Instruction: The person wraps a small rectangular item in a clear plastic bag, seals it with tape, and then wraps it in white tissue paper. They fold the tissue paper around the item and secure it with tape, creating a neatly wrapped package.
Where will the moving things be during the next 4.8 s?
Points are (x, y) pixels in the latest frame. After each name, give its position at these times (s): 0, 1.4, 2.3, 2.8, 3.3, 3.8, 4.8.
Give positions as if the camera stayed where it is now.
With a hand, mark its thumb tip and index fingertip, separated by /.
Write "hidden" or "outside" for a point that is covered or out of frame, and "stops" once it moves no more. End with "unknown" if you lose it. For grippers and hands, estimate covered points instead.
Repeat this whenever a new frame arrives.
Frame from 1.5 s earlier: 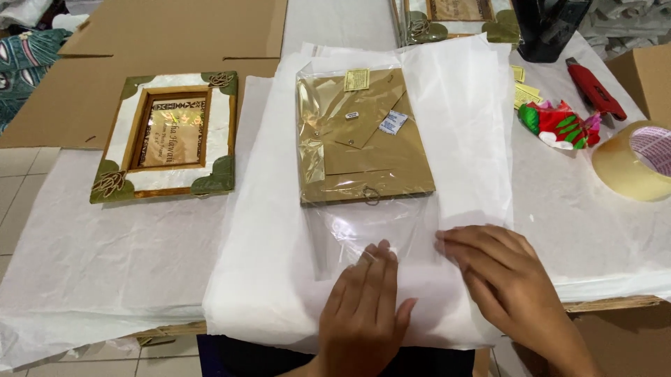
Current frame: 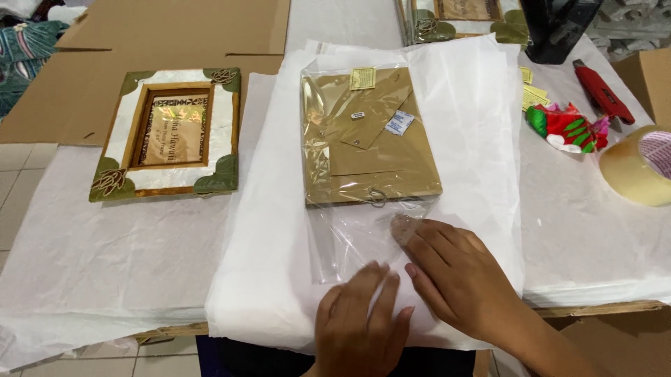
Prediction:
left hand: (403, 308)/(391, 281) (366, 278)/(359, 249) (397, 279)/(370, 237) (328, 266)/(342, 246) (329, 216)/(336, 213) (329, 213)/(337, 229) (337, 237)/(342, 226)
right hand: (410, 267)/(398, 238) (410, 268)/(394, 235) (404, 264)/(397, 249) (405, 265)/(393, 240) (404, 264)/(386, 235) (421, 235)/(407, 217) (401, 240)/(398, 222)

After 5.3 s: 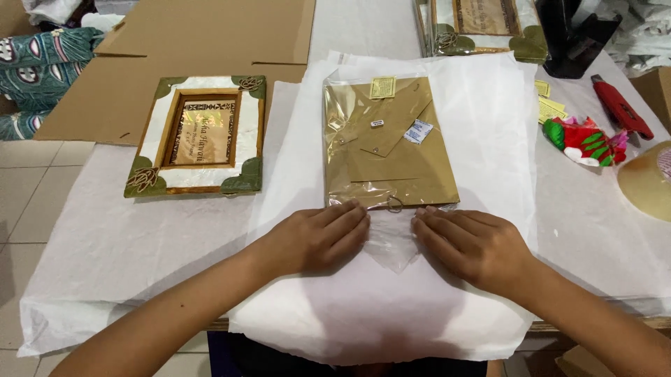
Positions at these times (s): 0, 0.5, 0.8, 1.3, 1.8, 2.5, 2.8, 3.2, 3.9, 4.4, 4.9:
left hand: (361, 236)/(367, 221) (357, 230)/(366, 219) (356, 200)/(353, 203) (356, 183)/(358, 175) (355, 174)/(363, 158) (362, 180)/(369, 174) (360, 184)/(372, 171) stops
right hand: (421, 236)/(416, 229) (419, 225)/(413, 212) (422, 201)/(413, 204) (409, 183)/(405, 172) (406, 174)/(400, 144) (407, 176)/(389, 170) (410, 177)/(390, 169) (408, 175)/(392, 167) outside outside (622, 2)/(628, 10)

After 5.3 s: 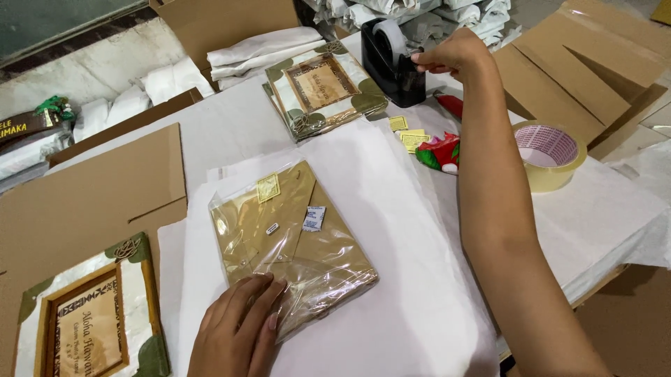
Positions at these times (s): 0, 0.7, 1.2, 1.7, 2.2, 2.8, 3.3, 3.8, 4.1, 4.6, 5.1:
photo frame in clear plastic bag: (287, 243) (288, 242) (287, 243) (287, 244) (282, 244) (228, 257) (232, 252) (231, 252) (229, 253) (229, 257) (246, 253)
piece of clear tape: (411, 58) (411, 49) (414, 53) (411, 62) (425, 32) (272, 235) (279, 240) (283, 240) (284, 245) hidden hidden
left hand: (274, 315)/(281, 282) (276, 315)/(281, 280) (273, 315)/(280, 280) (272, 316)/(280, 281) (274, 314)/(282, 283) (259, 305)/(265, 280) (261, 304)/(267, 278) (261, 303)/(267, 278) (258, 303)/(265, 278) (259, 303)/(264, 281) (290, 323)/(273, 279)
right hand: (411, 59)/(421, 66) (412, 48)/(417, 53) (420, 51)/(423, 56) (413, 63)/(429, 68) (428, 55)/(442, 50) (266, 245)/(271, 237) (279, 250)/(283, 231) (278, 248)/(297, 226) (284, 253)/(317, 220) (292, 232)/(319, 216) (338, 180)/(296, 160)

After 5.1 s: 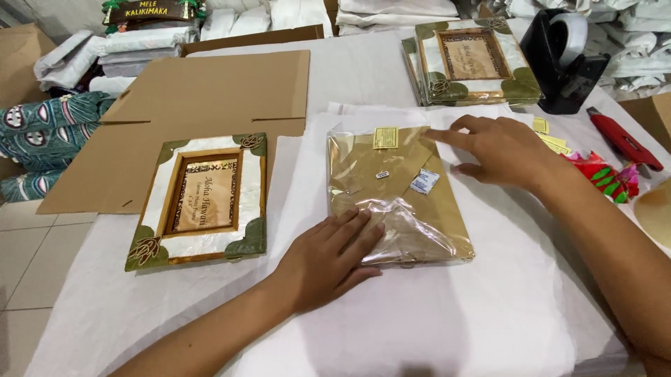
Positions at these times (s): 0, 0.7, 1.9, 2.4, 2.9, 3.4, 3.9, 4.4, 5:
photo frame in clear plastic bag: (394, 194) (393, 176) (413, 92) (482, 37) (484, 40) (471, 49) stops
left hand: (380, 271)/(380, 228) (350, 242)/(347, 203) (315, 200)/(319, 174) (363, 276)/(374, 228) (362, 277)/(373, 228) (362, 278)/(373, 229) (358, 267)/(367, 219) (284, 196)/(269, 166) (184, 190)/(137, 202)
right hand: (456, 165)/(425, 131) (439, 130)/(416, 118) (508, 72)/(496, 85) (562, 54)/(536, 60) (526, 77)/(543, 55) (512, 89)/(537, 82) (424, 266)/(411, 209) (412, 241)/(407, 186) (417, 236)/(404, 180)

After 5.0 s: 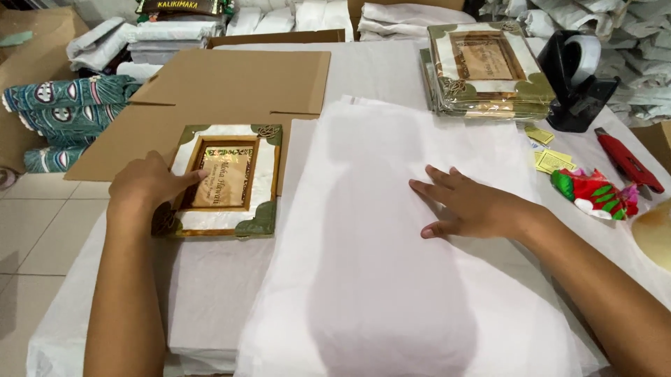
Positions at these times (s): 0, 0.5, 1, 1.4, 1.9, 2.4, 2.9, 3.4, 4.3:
white and green photo frame without bag: (221, 179) (210, 162) (321, 57) (378, 62) (390, 69) (385, 71) stops
stack of white tissue paper: (412, 227) (412, 227) (412, 227) (412, 227) (412, 227) (462, 200) (458, 211) (369, 213) (321, 225)
left hand: (208, 172)/(164, 179) (188, 141)/(169, 151) (293, 44)/(273, 55) (364, 53)/(337, 64) (362, 64)/(347, 67) (418, 137)/(406, 112) (403, 142)/(396, 124) (311, 114)/(305, 91) (202, 204)/(195, 211)
right hand: (423, 234)/(415, 182) (420, 234)/(413, 182) (419, 234)/(413, 181) (421, 230)/(418, 182) (428, 229)/(424, 185) (428, 227)/(424, 184) (422, 237)/(416, 191) (406, 244)/(390, 199) (448, 244)/(469, 247)

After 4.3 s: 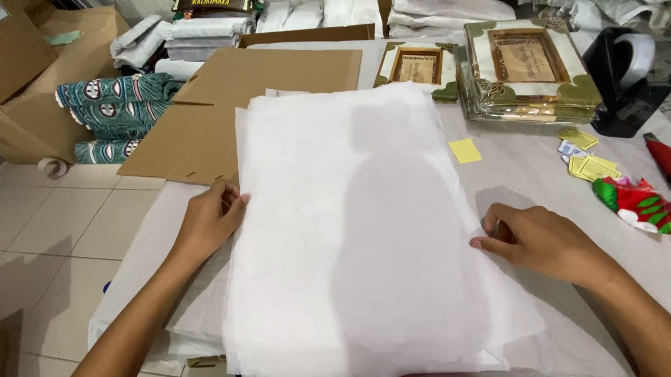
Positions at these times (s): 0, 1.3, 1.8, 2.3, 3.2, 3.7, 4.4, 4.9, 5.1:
photo frame in clear plastic bag: (527, 59) (519, 58) (585, 55) (501, 103) (360, 183) (354, 187) stops
left hand: (245, 197)/(238, 203) (308, 194)/(312, 165) (308, 196)/(311, 165) (308, 198)/(312, 167) (271, 150)/(279, 148) (278, 159)/(274, 144) (286, 169)/(293, 155) (357, 176)/(358, 146) (377, 184)/(372, 153)
right hand: (477, 242)/(499, 246) (473, 110)/(490, 76) (602, 39)/(602, 34) unknown

